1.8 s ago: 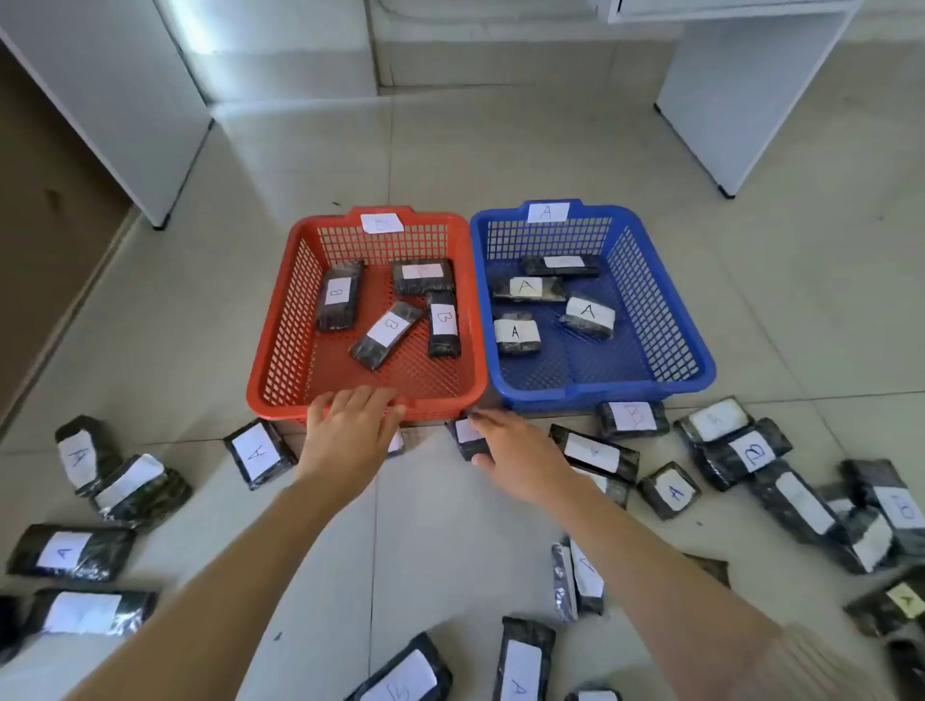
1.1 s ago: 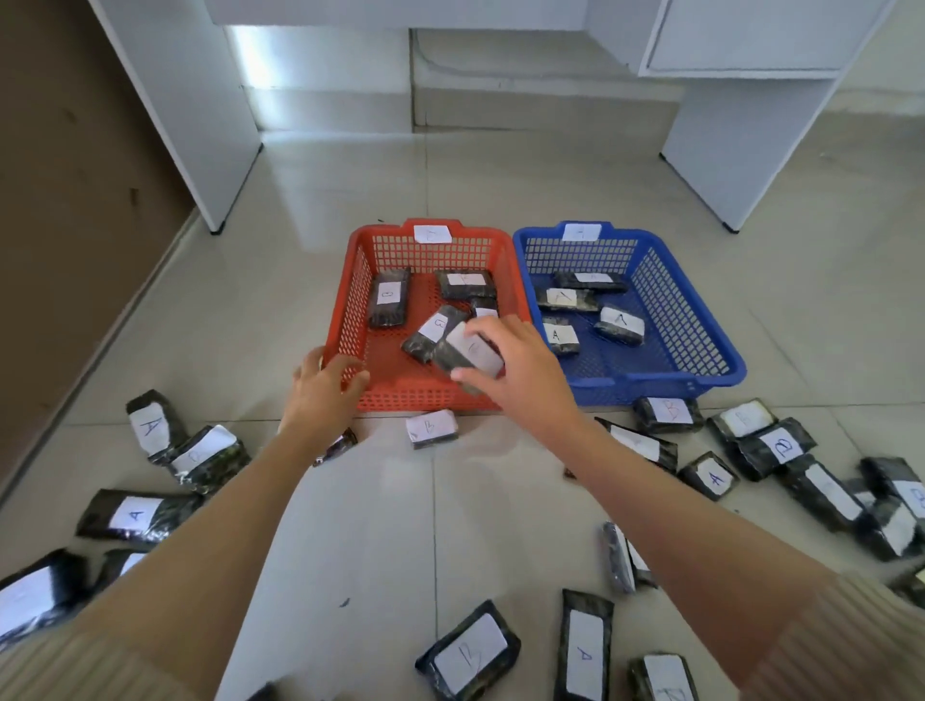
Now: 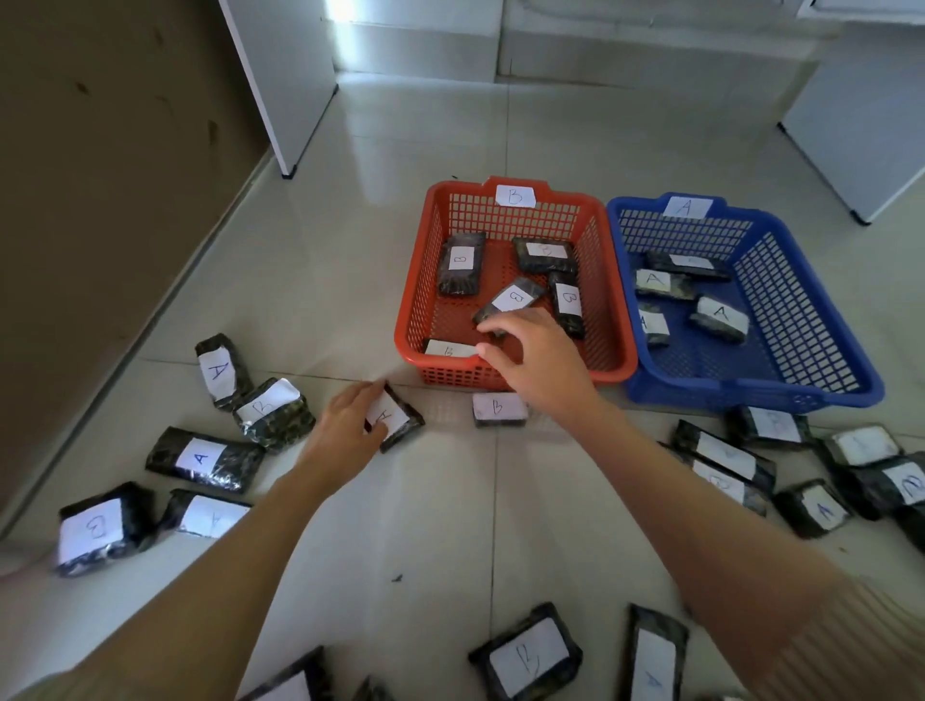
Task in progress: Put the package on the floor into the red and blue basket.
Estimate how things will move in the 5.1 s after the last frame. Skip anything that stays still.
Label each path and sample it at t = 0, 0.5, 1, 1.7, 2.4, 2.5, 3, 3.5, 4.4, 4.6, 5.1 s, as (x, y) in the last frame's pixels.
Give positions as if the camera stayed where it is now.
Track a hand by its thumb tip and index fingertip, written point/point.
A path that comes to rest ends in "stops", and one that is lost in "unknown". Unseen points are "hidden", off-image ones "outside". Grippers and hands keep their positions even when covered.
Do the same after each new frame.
small white-faced package labeled B: (500, 409) (488, 407) (514, 394) (509, 361) stops
black package labeled A: (390, 415) (386, 447) (429, 306) (494, 258) (684, 358) (668, 363) (675, 368) stops
long black package labeled B: (723, 484) (723, 484) (723, 484) (723, 484) (723, 484) (723, 484) (723, 484) (679, 475) (487, 270) (476, 266) (454, 254)
black package with pink B: (770, 425) (770, 425) (770, 425) (770, 425) (770, 425) (770, 425) (770, 425) (772, 425) (607, 303) (552, 334) (481, 324)
left hand: (381, 420)/(379, 374) (387, 446)/(384, 425) (413, 317)/(400, 298) (481, 261)/(466, 245) (646, 331)/(613, 281) (647, 331)/(615, 281) (732, 411)/(706, 408) (656, 491)/(662, 446) (502, 298)/(468, 280) (484, 293)/(458, 272) (461, 288)/(424, 257)
right hand: (479, 344)/(480, 328) (489, 424)/(497, 380) (512, 402)/(517, 372) (555, 263)/(542, 268) (681, 345)/(682, 332) (672, 354)/(680, 350) (784, 334)/(789, 336) (782, 429)/(821, 429) (623, 307)/(634, 292) (564, 321)/(563, 313) (492, 313)/(494, 307)

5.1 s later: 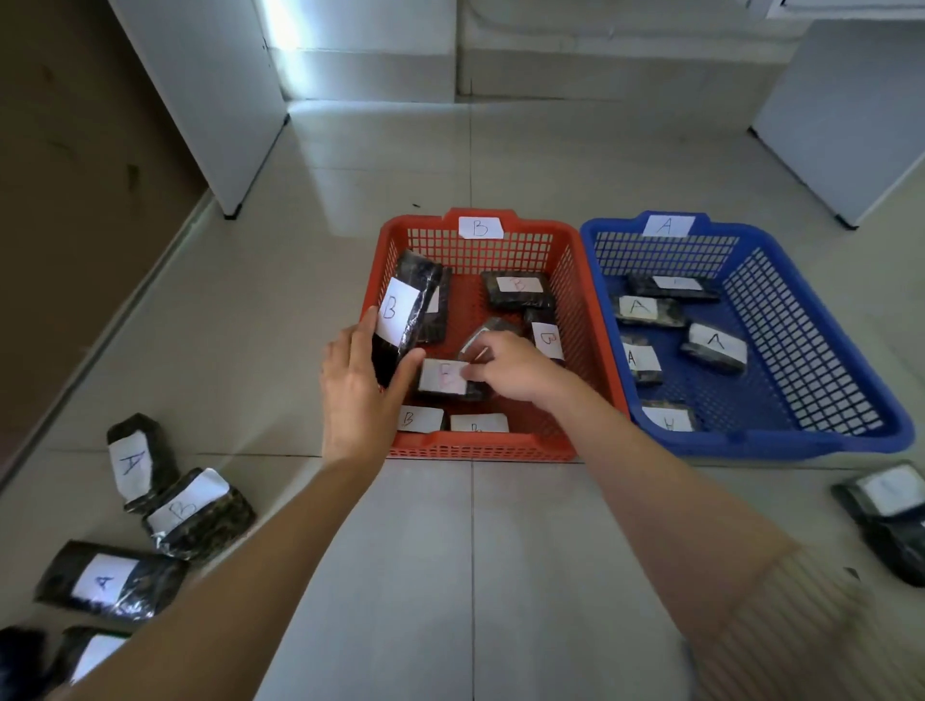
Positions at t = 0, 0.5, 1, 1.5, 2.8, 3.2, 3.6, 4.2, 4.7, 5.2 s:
long black package labeled B: (402, 311) (460, 355) (547, 379) (537, 392) (556, 416) (558, 405) (560, 393) stops
black package with pink B: (448, 379) (436, 381) (424, 383) stops
thick camouflage package labeled B: (198, 513) (198, 513) (198, 513) (198, 513) (198, 513) (198, 513) (208, 518) outside (341, 369) (522, 358)
shiny black package labeled A: (111, 581) (111, 581) (111, 581) (111, 581) (111, 581) (111, 581) (111, 581) (113, 565) (494, 331) (709, 333)
left hand: (415, 347)/(371, 311) (445, 386)/(426, 321) (410, 355)/(357, 317) (404, 360)/(357, 319) (401, 360)/(362, 319) (361, 332)/(341, 317) (242, 519)/(205, 460) outside (385, 373)/(320, 311) (524, 371)/(495, 326)
right hand: (459, 366)/(461, 357) (471, 336)/(466, 318) (521, 328)/(514, 323) (502, 381)/(525, 333) (515, 355)/(539, 331) (495, 336)/(518, 324) (261, 498)/(271, 473) (118, 573)/(152, 529) (495, 349)/(510, 336) (709, 342)/(722, 335)

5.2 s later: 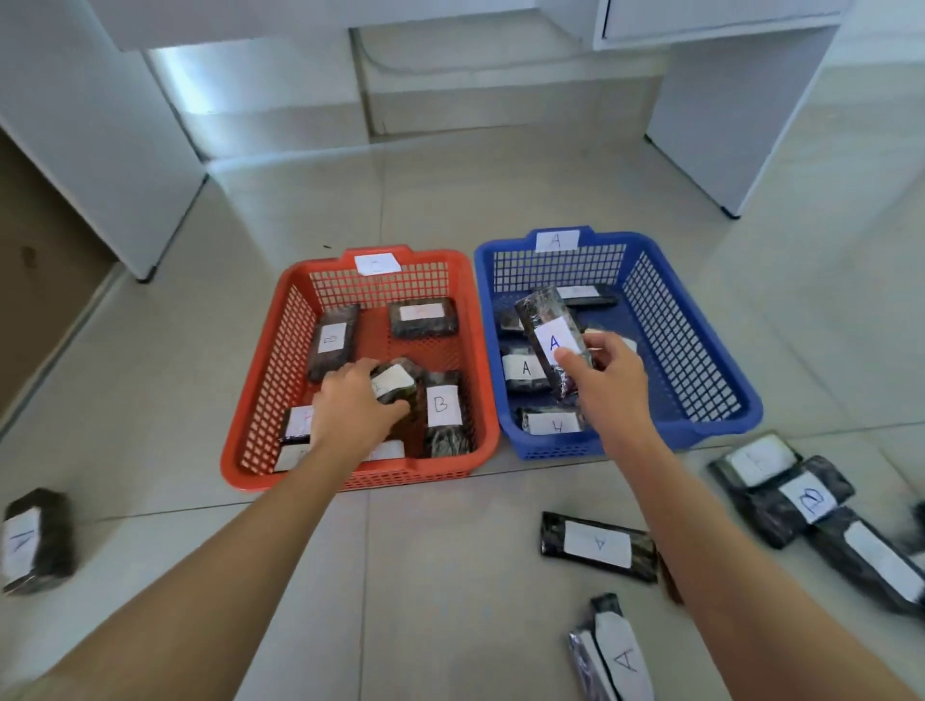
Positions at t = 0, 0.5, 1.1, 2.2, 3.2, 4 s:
thick camouflage package labeled B: (395, 384) (396, 395) (397, 407) stops
shiny black package labeled A: (554, 340) (593, 368) (593, 393) stops
slim black package labeled A: (597, 545) (597, 545) (597, 545) (722, 463) (652, 393) (652, 393)
narrow package with long A label: (622, 650) (622, 650) (622, 650) (598, 571) (611, 391) (619, 399)
thin silvery package labeled A: (588, 666) (588, 666) (588, 666) (565, 593) (539, 525) (539, 525)
left hand: (403, 396)/(375, 357) (478, 363)/(446, 328) (521, 407)/(500, 372) (617, 541)/(605, 504) (603, 361)/(593, 355) (587, 472)/(573, 481)
right hand: (557, 347)/(568, 340) (610, 361)/(604, 359) (580, 442)/(583, 443) (695, 458)/(717, 442) (695, 352)/(702, 317) (673, 598)/(680, 537)

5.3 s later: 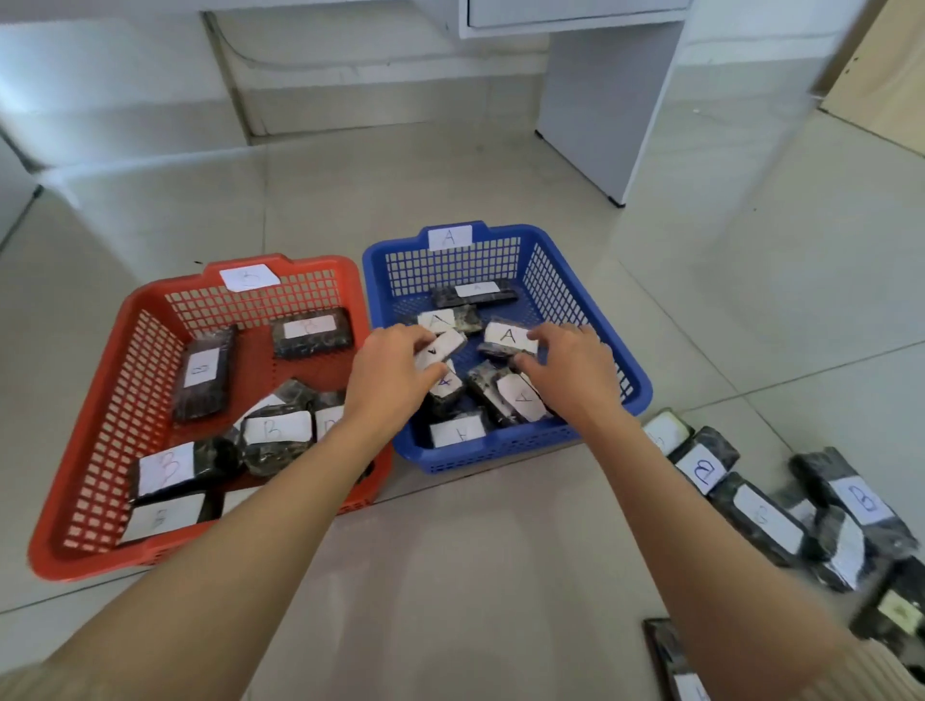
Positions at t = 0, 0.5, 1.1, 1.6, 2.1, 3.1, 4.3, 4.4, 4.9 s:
thin silvery package labeled A: (441, 348) (442, 390) hidden hidden hidden hidden hidden hidden hidden
wide black package labeled B: hidden hidden outside (166, 534) (203, 435) (180, 460) stops
long flat package labeled A: hidden hidden outside (388, 581) (345, 378) (439, 402) hidden hidden hidden
thick black package labeled B: hidden hidden outside outside hidden hidden outside outside (209, 397)
dark wrapped package labeled A: hidden hidden outside outside outside hidden outside outside (385, 328)
left hand: (450, 357)/(437, 331) (450, 379)/(439, 361) outside (198, 571)/(143, 490) (222, 428)/(192, 399) (377, 412)/(362, 390) outside outside (259, 411)/(188, 358)
right hand: (521, 344)/(534, 324) (539, 386)/(549, 370) outside (385, 565)/(375, 560) (349, 358)/(358, 345) (444, 383)/(463, 374) outside outside (386, 352)/(403, 317)

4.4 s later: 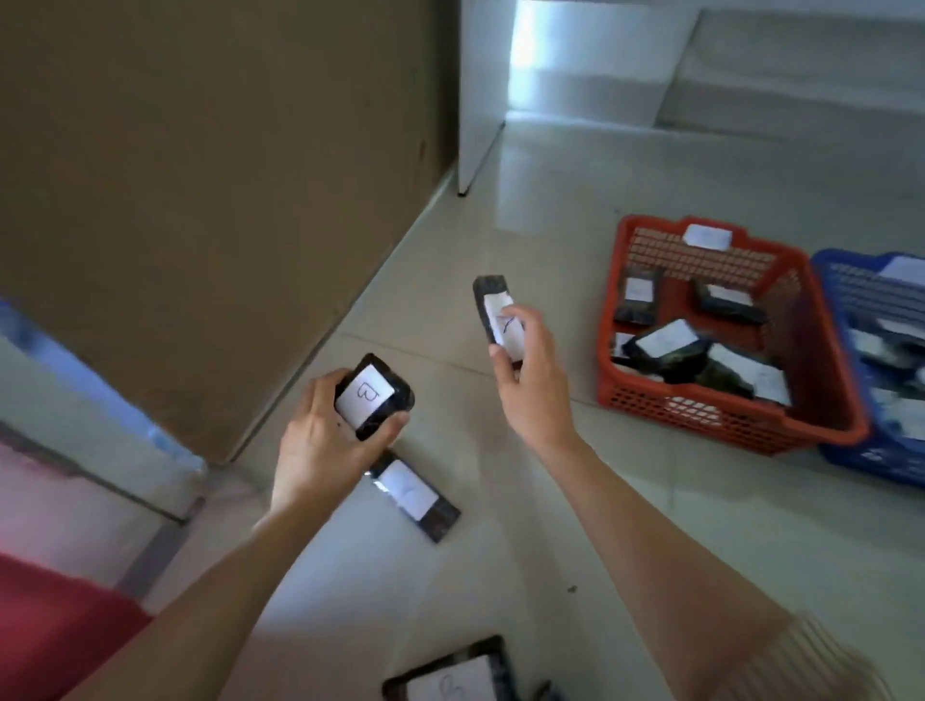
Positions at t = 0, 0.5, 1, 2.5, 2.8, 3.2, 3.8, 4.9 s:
thick black package labeled B: (370, 397) (772, 312) (756, 329) stops
dark wrapped package labeled A: (502, 321) (922, 322) outside (866, 344) stops
long black package with faint A: (412, 493) hidden hidden (417, 503) (378, 520) (481, 420) (617, 318) outside
flat black package labeled B: (451, 676) (451, 676) (451, 676) (451, 676) (443, 693) (589, 478) (671, 305) (643, 321)
left hand: (401, 413)/(353, 370) (795, 338)/(744, 279) (754, 349)/(747, 301) (395, 497)/(425, 458) (378, 508)/(362, 505) (483, 412)/(471, 399) (621, 301)/(608, 309) outside/(924, 383)
right hand: (497, 348)/(501, 316) (923, 341)/outside outside (483, 539)/(476, 500) outside/(441, 638) (607, 500)/(602, 490) (699, 289)/(711, 278) outside

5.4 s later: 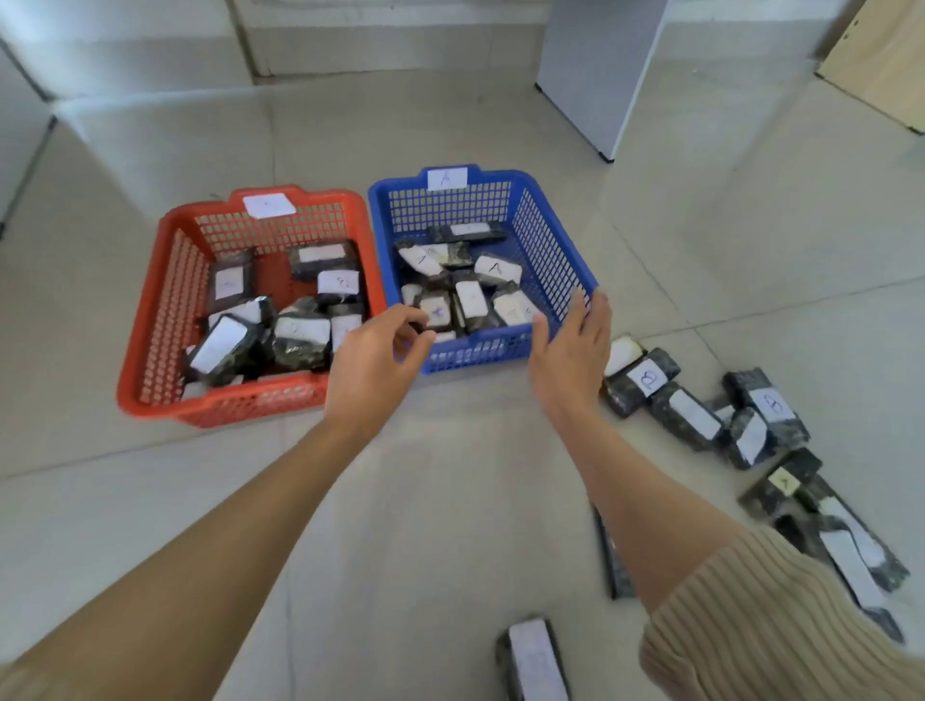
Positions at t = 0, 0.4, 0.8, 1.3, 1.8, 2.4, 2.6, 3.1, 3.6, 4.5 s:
flat black package labeled A: outside outside outside (251, 534) (441, 257) (506, 261) (513, 272) (503, 281) (503, 281) hidden
small camouflage package with bold A: outside outside outside (418, 505) (546, 260) (538, 281) (538, 281) (538, 281) (538, 281) hidden
chunky camouflage package labeled B: (527, 674) (527, 674) (527, 674) (527, 674) (527, 674) (527, 674) (527, 674) (527, 674) (520, 686) (590, 305)
camouflage package with red B: hidden outside outside outside outside outside outside outside outside (469, 290)
left hand: (430, 329)/(426, 316) (292, 613)/(286, 614) outside (261, 533)/(266, 541) (448, 253)/(438, 258) (502, 263)/(485, 257) (510, 270)/(491, 269) (521, 353)/(506, 338) outside (471, 290)/(431, 280)
right hand: (544, 313)/(584, 289) (379, 551)/(398, 514) outside (385, 555)/(423, 494) (527, 263)/(561, 246) (557, 266)/(575, 246) (563, 270)/(578, 249) (563, 384)/(576, 350) outside/(538, 627) (582, 315)/(601, 275)

